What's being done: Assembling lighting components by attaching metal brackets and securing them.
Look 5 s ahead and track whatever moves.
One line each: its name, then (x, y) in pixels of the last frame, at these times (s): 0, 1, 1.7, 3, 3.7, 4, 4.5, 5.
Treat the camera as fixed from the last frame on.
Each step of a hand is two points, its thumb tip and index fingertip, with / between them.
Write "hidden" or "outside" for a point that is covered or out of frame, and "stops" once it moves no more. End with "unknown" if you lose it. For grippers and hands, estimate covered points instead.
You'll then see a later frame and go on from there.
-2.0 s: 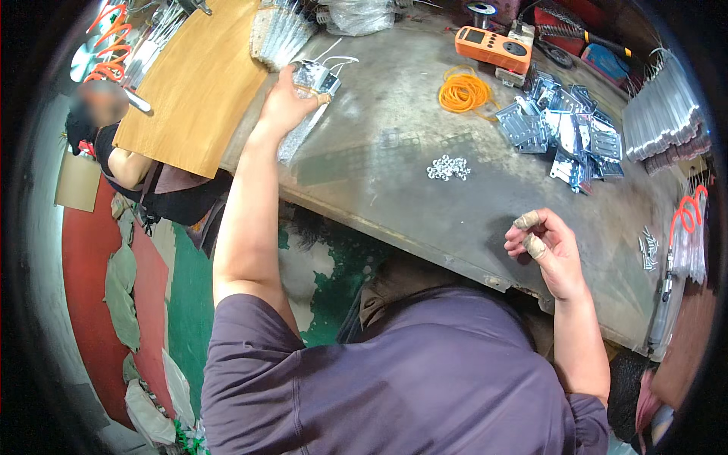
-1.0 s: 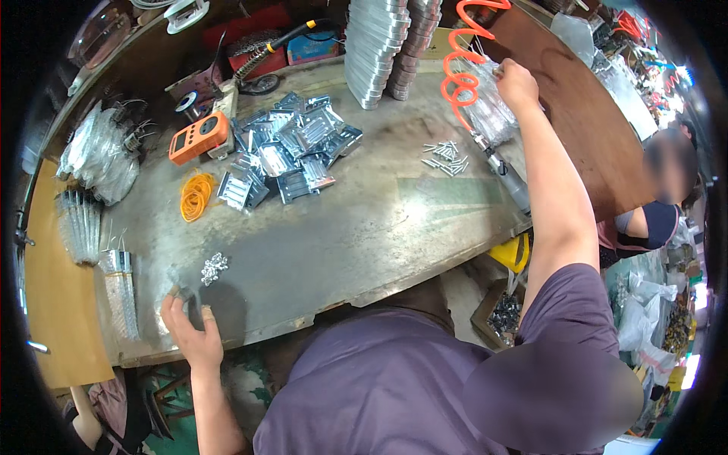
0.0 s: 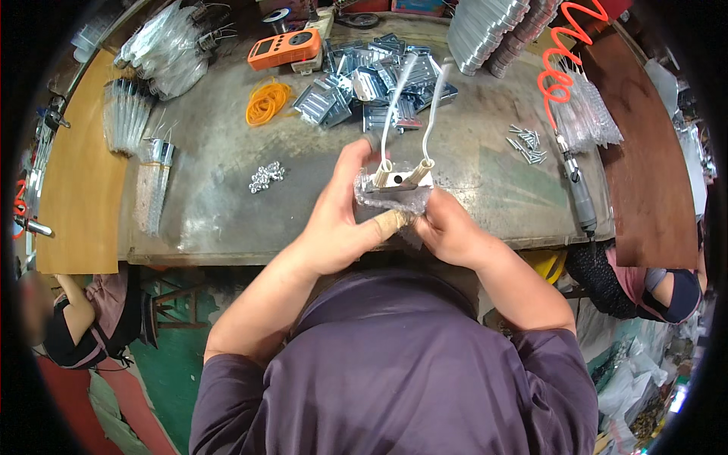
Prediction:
bubble-wrapped element with white leads: (395, 196) (389, 189) (384, 199) (399, 225) (404, 224) (405, 223) (397, 197) (429, 189)
ribbed metal bracket: hidden hidden (393, 131) (395, 155) (398, 150) (384, 151) (386, 119) (440, 116)
pair of small screws: hidden hidden hidden hidden (422, 169) (385, 165) (408, 149) (429, 134)
left hand: (394, 219)/(378, 141) (397, 190)/(397, 130) (379, 152)/(399, 144) (375, 168)/(409, 181) (380, 170)/(408, 167) (405, 187)/(407, 165) (381, 163)/(389, 149) (331, 123)/(302, 84)
right hand: (405, 212)/(389, 179) (409, 205)/(390, 189) (427, 124)/(430, 108) (513, 149)/(511, 122) (437, 172)/(420, 132) (401, 167)/(381, 135) (385, 225)/(394, 144) (423, 207)/(447, 136)

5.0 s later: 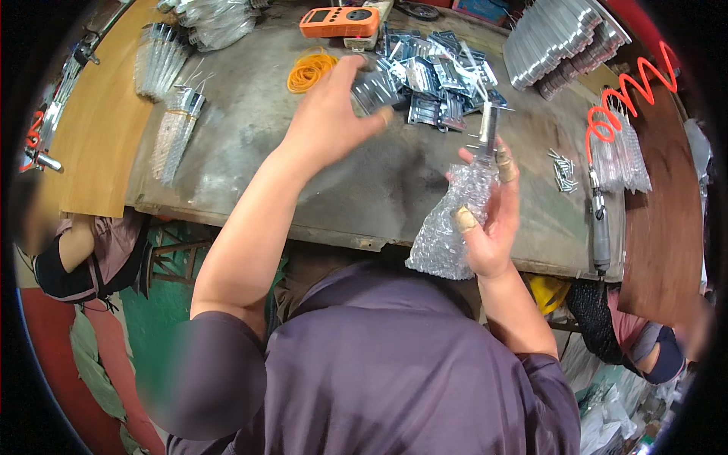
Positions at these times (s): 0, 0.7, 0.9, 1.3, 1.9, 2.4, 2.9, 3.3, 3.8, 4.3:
bubble-wrapped element with white leads: (464, 196) (441, 227) (435, 226) (413, 235) (407, 234) (402, 228) (407, 224) stops
ribbed metal bracket: (490, 125) (434, 150) (427, 150) (413, 160) (407, 165) (394, 161) (398, 163) stops
pair of small screws: (474, 141) (429, 172) hidden hidden hidden hidden hidden (388, 182) stops
ribbed metal bracket: (374, 91) (406, 151) (399, 151) (400, 159) (396, 161) (384, 155) (390, 158) stops
pneumatic screwdriver: (601, 234) (601, 234) (601, 234) (601, 234) (604, 216) (550, 181) (516, 175) (508, 177) stops
small steel nut: hidden hidden hidden hidden hidden hidden hidden hidden (316, 145) (381, 179)
left hand: (377, 107)/(354, 61) (409, 161)/(396, 123) (406, 160)/(392, 124) (403, 167)/(392, 134) (397, 167)/(386, 141) (392, 164)/(378, 143) (396, 169)/(378, 140) (383, 166)/(366, 133) (310, 154)/(313, 129) (377, 182)/(358, 168)
right hand: (455, 212)/(494, 147) (434, 246)/(455, 167) (428, 242)/(448, 167) (402, 256)/(422, 184) (600, 222)/(616, 207) (602, 180)/(583, 147) (570, 167)/(547, 139) (552, 169)/(533, 149) stops

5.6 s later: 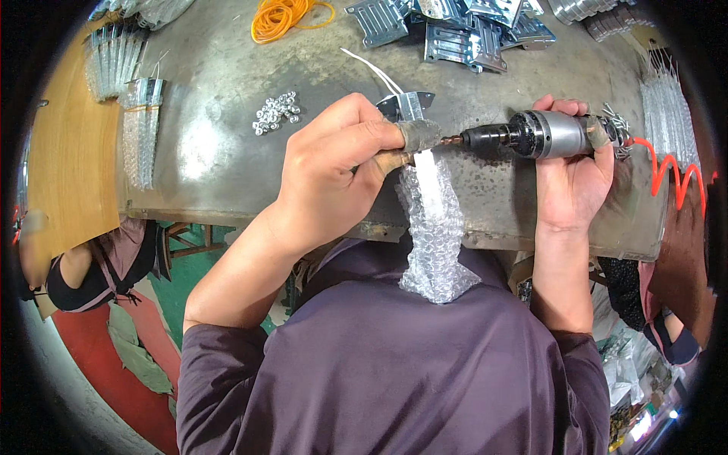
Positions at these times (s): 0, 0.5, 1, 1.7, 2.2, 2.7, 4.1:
bubble-wrapped element with white leads: (432, 199) (432, 204) (379, 272) (408, 130) stops
ribbed metal bracket: (415, 110) (414, 117) (351, 227) (428, 205) (428, 210) stops
ribbed metal bracket: (403, 110) (402, 118) (409, 155) (417, 210) (416, 214) stops
pneumatic screwdriver: (548, 134) (554, 124) (585, 182) (564, 160) (555, 158) (551, 157) (550, 155)
small steel nut: hidden hidden hidden hidden hidden (292, 110) (339, 168)
left hand: (388, 150)/(402, 142) (407, 163)/(399, 126) (342, 316)/(377, 180) (422, 230)/(428, 141) (420, 231)/(404, 116) (299, 117)/(286, 79) (321, 182)/(329, 155)
right hand: (597, 129)/(587, 112) (604, 122)/(580, 84) (659, 194)/(626, 115) (622, 163)/(602, 128) (606, 153)/(581, 120) (601, 150)/(579, 119) (600, 151)/(574, 115)

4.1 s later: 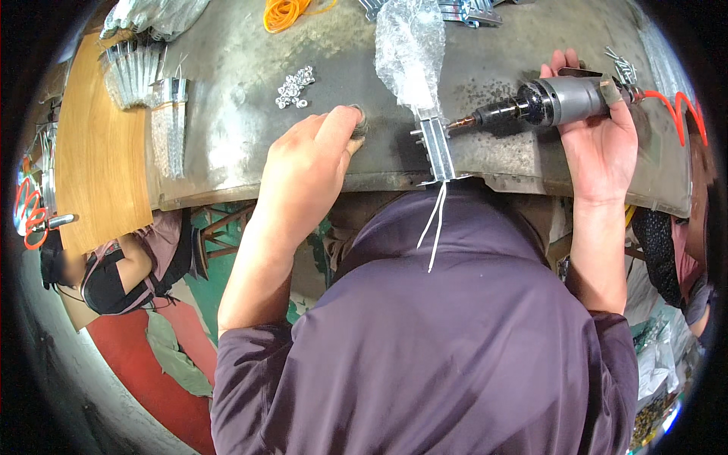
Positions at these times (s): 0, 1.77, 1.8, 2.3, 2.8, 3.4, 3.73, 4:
bubble-wrapped element with white leads: (417, 82) (417, 82) (413, 76) (410, 83) (414, 83) (418, 79) (402, 82) (410, 76)
ribbed metal bracket: (441, 148) (441, 148) (437, 140) (438, 143) (444, 146) (444, 141) (426, 148) (435, 142)
ribbed metal bracket: (430, 150) (430, 150) (426, 142) (428, 146) (433, 149) (433, 144) (413, 150) (422, 144)
pneumatic screwdriver: (562, 100) (559, 96) (560, 96) (567, 100) (568, 98) (564, 100) (630, 125) (671, 123)
small steel nut: (359, 129) (412, 124) (412, 122) (413, 126) hidden hidden hidden hidden
left hand: (344, 144)/(348, 117) (409, 135)/(389, 119) (408, 131)/(387, 112) (459, 184)/(407, 116) (472, 191)/(412, 114) (471, 183)/(418, 102) (431, 169)/(397, 109) (376, 124)/(361, 92)
right hand: (607, 86)/(576, 59) (607, 84)/(576, 56) (607, 82)/(577, 56) (616, 89)/(582, 55) (618, 90)/(586, 52) (618, 93)/(594, 66) (666, 104)/(643, 75) (661, 126)/(676, 113)

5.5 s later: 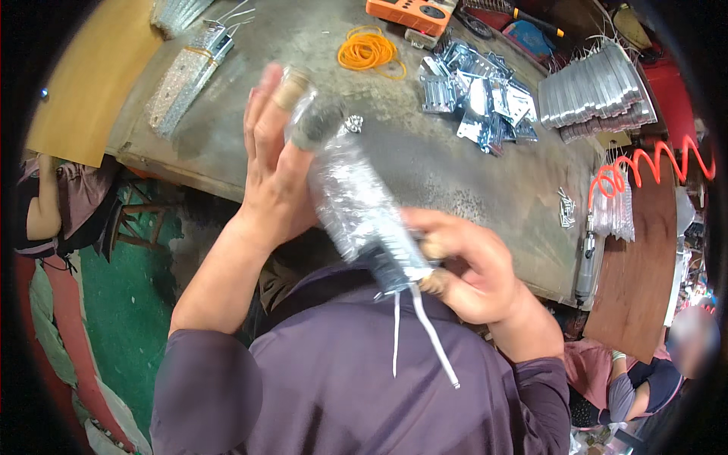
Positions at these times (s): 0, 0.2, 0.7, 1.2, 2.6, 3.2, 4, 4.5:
bubble-wrapped element with white leads: (362, 210) (285, 212) (246, 122) (299, 117) (325, 162) (338, 235) (339, 123) (385, 196)
ribbed metal bracket: (403, 253) (316, 249) (256, 73) (323, 76) (367, 143) (401, 221) (392, 99) (442, 196)
ribbed metal bracket: (381, 271) (260, 254) (226, 81) hidden hidden hidden hidden hidden
orange rubber band: hidden hidden (389, 55) (323, 87) (375, 113) (357, 172) (404, 166) (412, 158)
left hand: (334, 157)/(327, 109) (319, 198)/(291, 159) (289, 158)/(267, 111) (331, 147)/(287, 94) (347, 187)/(318, 138) (362, 258)/(371, 219) (368, 148)/(316, 71) (395, 227)/(382, 142)
right hand: (410, 280)/(424, 262) (365, 119)/(362, 115) (383, 48)/(390, 50) (356, 134)/(343, 124) (417, 138)/(388, 101) (386, 132)/(351, 115) (379, 183)/(385, 106) (425, 119)/(401, 122)

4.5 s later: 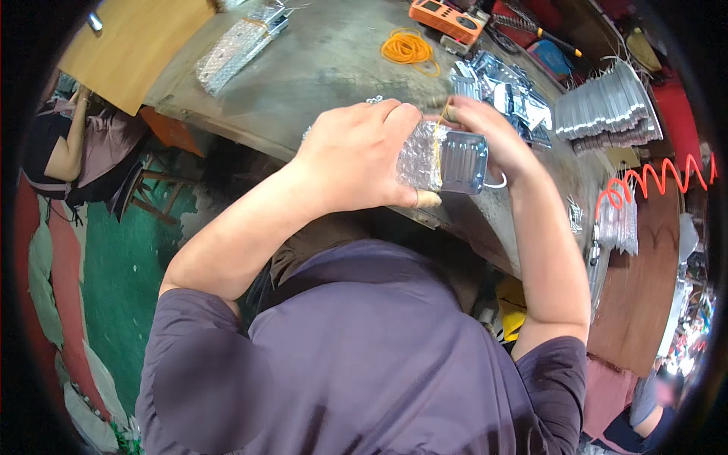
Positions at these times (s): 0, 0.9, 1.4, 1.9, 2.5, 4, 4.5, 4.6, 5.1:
bubble-wrapped element with white leads: (415, 156) (329, 120) (228, 39) (245, 30) stops
ribbed metal bracket: (463, 162) (330, 45) (255, 5) (265, 4) stops
orange rubber band: (438, 136) (331, 76) hidden hidden hidden hidden hidden hidden hidden
bubble-wrapped element with white leads: hidden hidden hidden hidden (648, 231) (461, 180) (466, 212) stops
ribbed metal bracket: hidden hidden hidden hidden hidden (524, 122) (510, 168) (484, 159) (488, 165)
left hand: (417, 195)/(414, 117) (317, 76)/(364, 77) (264, 29)/outside (223, 56)/(207, 16) (400, 131)/(402, 90) (481, 146)/(480, 143) (475, 168)/(479, 182) (472, 162)/(476, 182) (476, 168)/(478, 186)
right hand: (451, 106)/(430, 110) (470, 194)/(467, 185) (453, 212)/(454, 208) (601, 195)/(602, 189) (653, 248)/(653, 247) (543, 122)/(549, 110) (524, 180)/(535, 166) (544, 196)/(555, 180) (575, 234)/(576, 214)

